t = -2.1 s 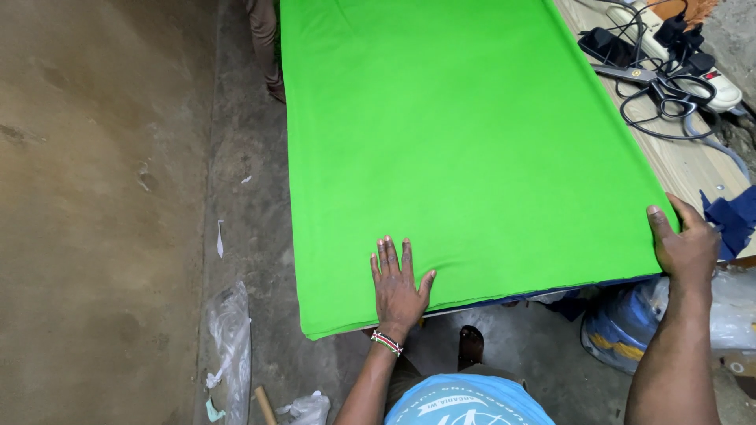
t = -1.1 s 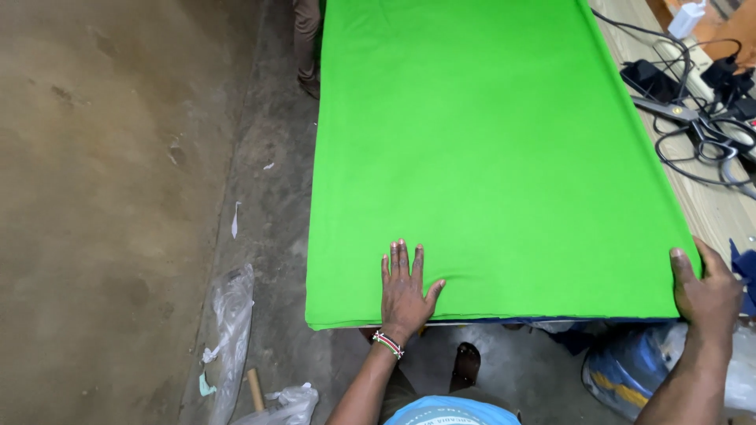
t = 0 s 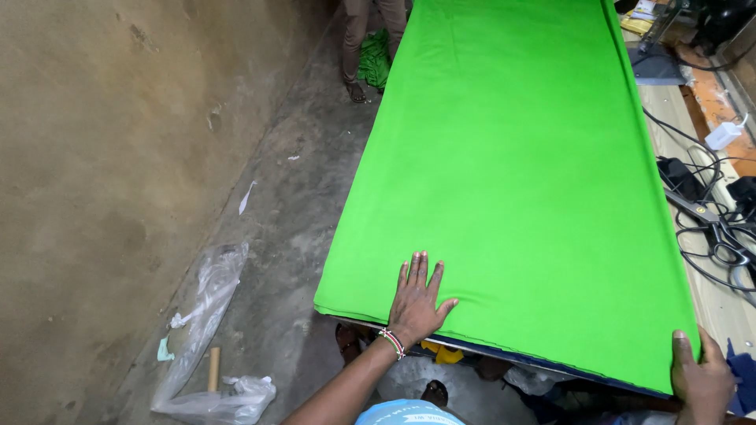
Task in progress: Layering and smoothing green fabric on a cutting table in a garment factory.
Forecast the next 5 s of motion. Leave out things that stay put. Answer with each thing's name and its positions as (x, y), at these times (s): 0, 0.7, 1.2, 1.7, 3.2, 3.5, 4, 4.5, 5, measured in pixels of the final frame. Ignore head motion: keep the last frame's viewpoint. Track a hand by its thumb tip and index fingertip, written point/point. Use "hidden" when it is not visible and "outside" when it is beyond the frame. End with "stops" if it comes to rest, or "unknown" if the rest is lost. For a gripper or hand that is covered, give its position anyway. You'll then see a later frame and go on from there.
bright green fabric sheet: hidden (373, 39) (373, 39) (373, 39) (212, 267) (210, 265) (237, 246) (240, 262) (233, 214)
left hand: (457, 299)/(440, 260) (424, 272)/(414, 252) (263, 310)/(293, 354) (172, 289)/(180, 333) (157, 362)/(162, 365) (179, 374)/(192, 360) (224, 313)/(241, 309) (141, 282)/(163, 270) (186, 265)/(167, 276)
right hand: (678, 332)/(700, 326) (661, 320)/(680, 313) (289, 329)/(288, 384) (166, 329)/(162, 387) (270, 308)/(266, 305) (210, 320)/(212, 314) (202, 396)/(206, 364) (331, 413)/(336, 393) (255, 412)/(254, 405)

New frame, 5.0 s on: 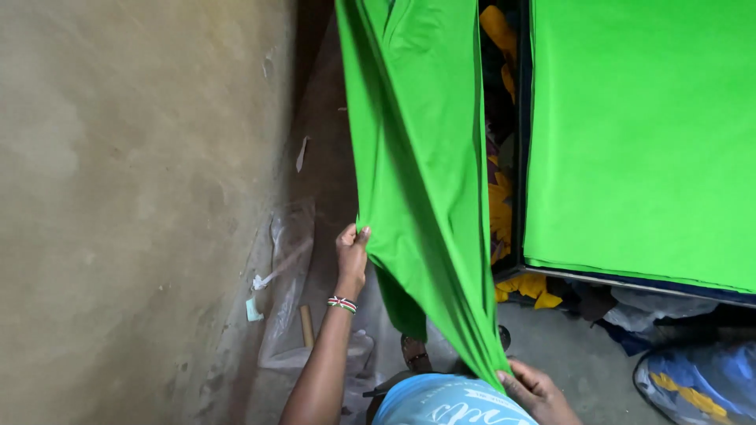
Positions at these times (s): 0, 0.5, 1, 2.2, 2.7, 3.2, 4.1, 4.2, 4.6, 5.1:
bright green fabric sheet: (428, 171) (436, 193) (440, 185) (477, 233) (478, 193) (485, 216) (482, 244) (477, 249) (472, 279) (473, 247)
left hand: (368, 229)/(355, 242) (443, 299)/(440, 284) (404, 262)/(407, 260) (303, 299)/(300, 297) (469, 307)/(464, 305) (470, 342)/(469, 350) (469, 382)/(470, 378) (468, 378)/(468, 376) (466, 383)/(472, 377) (452, 396)/(463, 385)
right hand: (505, 370)/(491, 363) (504, 326)/(496, 324) (507, 288)/(494, 294) (648, 322)/(649, 318) (501, 370)/(503, 369) (492, 387)/(489, 381) (486, 412)/(496, 415) (487, 410)/(494, 414) (483, 409)/(487, 418) (479, 421)/(476, 417)

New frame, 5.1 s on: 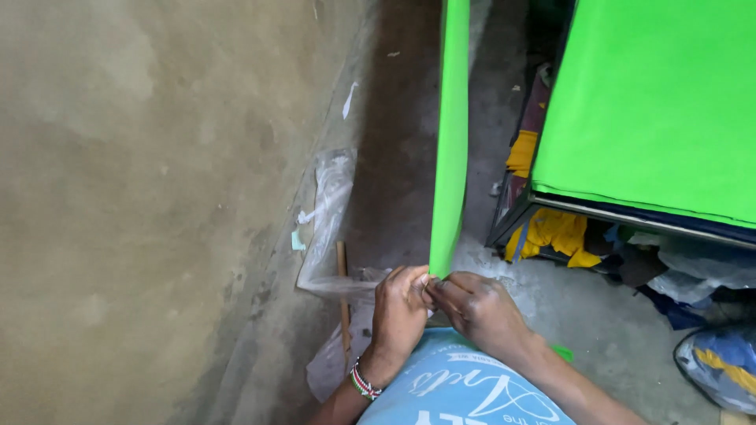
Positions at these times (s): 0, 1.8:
bright green fabric sheet: (451, 142) (354, 103)
right hand: (439, 297)/(436, 293) (567, 278)/(567, 292)

